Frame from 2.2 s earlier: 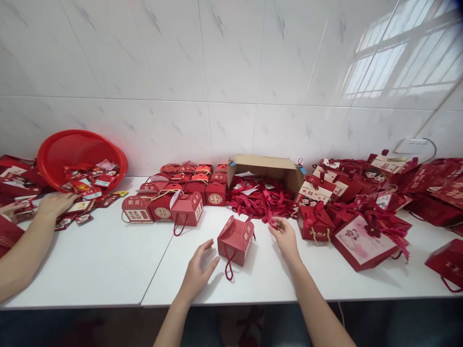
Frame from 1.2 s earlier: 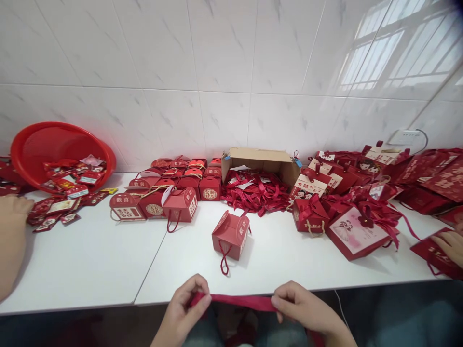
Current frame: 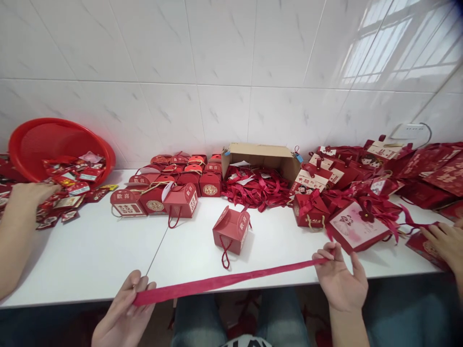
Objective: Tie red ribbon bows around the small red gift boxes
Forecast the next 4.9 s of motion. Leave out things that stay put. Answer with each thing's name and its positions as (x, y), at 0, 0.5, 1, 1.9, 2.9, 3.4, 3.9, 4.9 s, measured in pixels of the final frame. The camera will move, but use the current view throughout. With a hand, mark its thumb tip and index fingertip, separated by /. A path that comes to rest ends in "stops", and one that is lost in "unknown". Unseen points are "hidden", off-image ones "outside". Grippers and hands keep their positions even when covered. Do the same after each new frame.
red gift box with red cord handles: (231, 230) (231, 230) (231, 230) (231, 230) (230, 251) (231, 250) (231, 250) (227, 252)
red satin ribbon: (235, 279) (234, 268) (237, 262) (273, 267) (258, 270) (259, 270) (259, 269) (248, 259)
left hand: (139, 291)/(133, 287) (155, 276)/(143, 274) (158, 270)/(147, 267) (218, 236)/(208, 215) (225, 247)/(230, 235) (228, 243)/(236, 236) (229, 243)/(237, 237) (215, 244)/(215, 235)
right hand: (351, 252)/(336, 246) (315, 241)/(321, 229) (328, 231)/(331, 229) (325, 225)/(332, 229) (254, 243)/(263, 244) (250, 243)/(260, 244) (250, 242)/(261, 243) (260, 222)/(256, 222)

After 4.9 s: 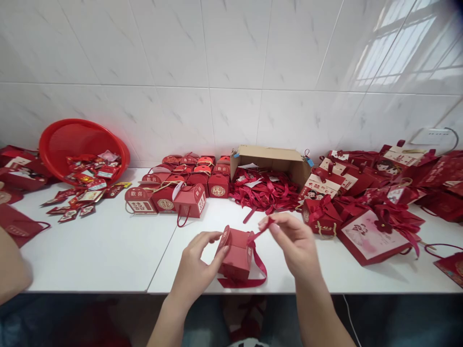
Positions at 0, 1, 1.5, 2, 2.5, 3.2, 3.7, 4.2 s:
red satin ribbon: (259, 262) (244, 271) (247, 271) (247, 271) (248, 247) (246, 244) (239, 242) (238, 241)
left hand: (224, 245)/(224, 236) (212, 249)/(209, 242) (216, 254)/(211, 237) (218, 254)/(219, 242) (191, 261)/(186, 248) (211, 257)/(216, 250) (193, 233)/(195, 228) (191, 245)/(192, 238)
right hand: (271, 226)/(267, 226) (226, 237)/(225, 246) (226, 238)/(225, 247) (226, 240)/(225, 249) (264, 246)/(264, 242) (260, 260)/(262, 265) (278, 243)/(281, 233) (285, 244)/(290, 243)

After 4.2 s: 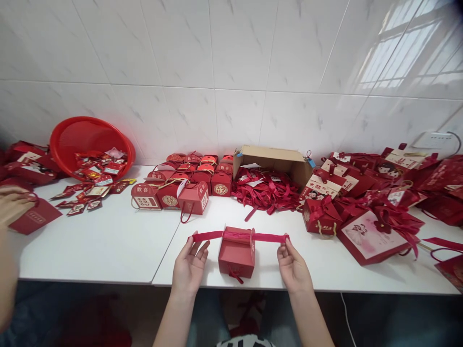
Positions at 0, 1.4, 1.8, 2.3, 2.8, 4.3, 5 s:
red gift box with red cord handles: (237, 253) (239, 263) (242, 263) (247, 264) (248, 263) (246, 253) (247, 255)
red satin ribbon: (240, 236) (240, 239) (242, 240) (247, 241) (249, 233) (245, 243) (247, 245)
left hand: (195, 239)/(196, 233) (230, 196)/(233, 189) (230, 197)/(232, 195) (240, 201)/(239, 197) (249, 216)/(246, 194) (233, 244)/(228, 234) (231, 242)/(220, 254)
right hand: (286, 241)/(291, 240) (271, 194)/(271, 189) (274, 192)/(275, 187) (273, 192)/(270, 189) (258, 215)/(248, 217) (268, 238)/(268, 241) (267, 239)/(274, 253)

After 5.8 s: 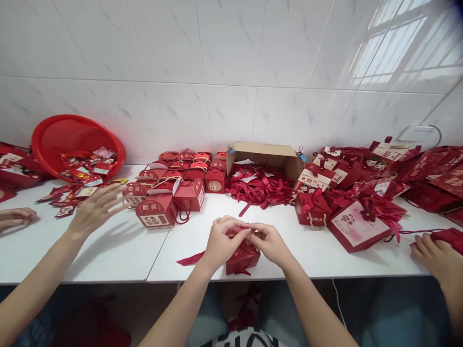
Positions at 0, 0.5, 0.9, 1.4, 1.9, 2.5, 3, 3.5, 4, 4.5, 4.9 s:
red gift box with red cord handles: (242, 254) (240, 251) (239, 254) (240, 252) (239, 253) (241, 254) (238, 255) (237, 261) stops
red satin ribbon: (239, 236) (240, 235) (235, 232) (241, 230) (239, 231) (240, 232) (239, 235) (240, 242) (242, 243) (242, 246) (241, 247)
left hand: (247, 228)/(247, 229) (225, 239)/(217, 251) (233, 227)/(237, 230) (236, 230)/(236, 230) (238, 236)/(237, 233) (237, 234)/(238, 238) (234, 239)/(236, 237) (232, 244)/(235, 243) (233, 244)/(236, 243) (225, 246)/(227, 248) (233, 251)/(234, 248)
right hand: (245, 234)/(242, 230) (243, 230)/(240, 233) (237, 236)/(230, 235) (239, 232)/(237, 238) (241, 232)/(244, 226) (241, 238)/(238, 242) (238, 236)/(234, 241) (248, 236)/(241, 230) (243, 236)/(240, 228) (249, 233)/(247, 238) (246, 234)/(244, 238)

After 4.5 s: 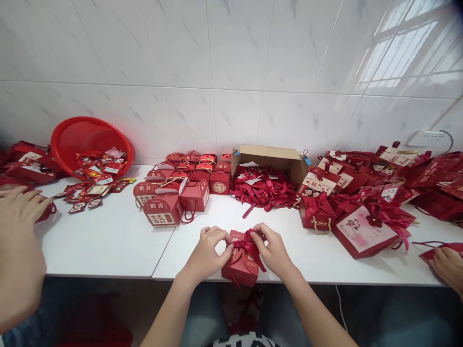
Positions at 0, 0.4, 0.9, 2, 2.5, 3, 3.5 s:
left hand: (229, 244)/(231, 247) (236, 250)/(238, 246) (239, 240)/(235, 245) (230, 240)/(233, 239) (242, 240)/(229, 243) (241, 238)/(227, 244) (245, 244)/(238, 250)
right hand: (252, 232)/(251, 237) (250, 233)/(248, 237) (249, 232)/(248, 236) (257, 241)/(254, 245) (258, 241)/(257, 245) (255, 239)/(256, 245) (262, 236)/(262, 244)

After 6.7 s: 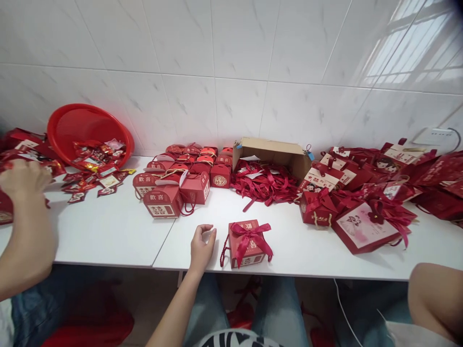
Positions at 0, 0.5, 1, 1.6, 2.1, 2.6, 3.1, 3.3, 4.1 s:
red gift box with red cord handles: (246, 244) (246, 244) (246, 244) (246, 244) (240, 243) (317, 240) (374, 229) (376, 226) (384, 213)
red satin ribbon: (249, 236) (249, 236) (249, 236) (249, 236) (241, 237) (324, 233) (386, 223) (388, 220) (397, 208)
small red gift box with gold cord and bow: (317, 208) (317, 208) (317, 208) (317, 208) (317, 208) (317, 208) (317, 208) (317, 208) (325, 215)

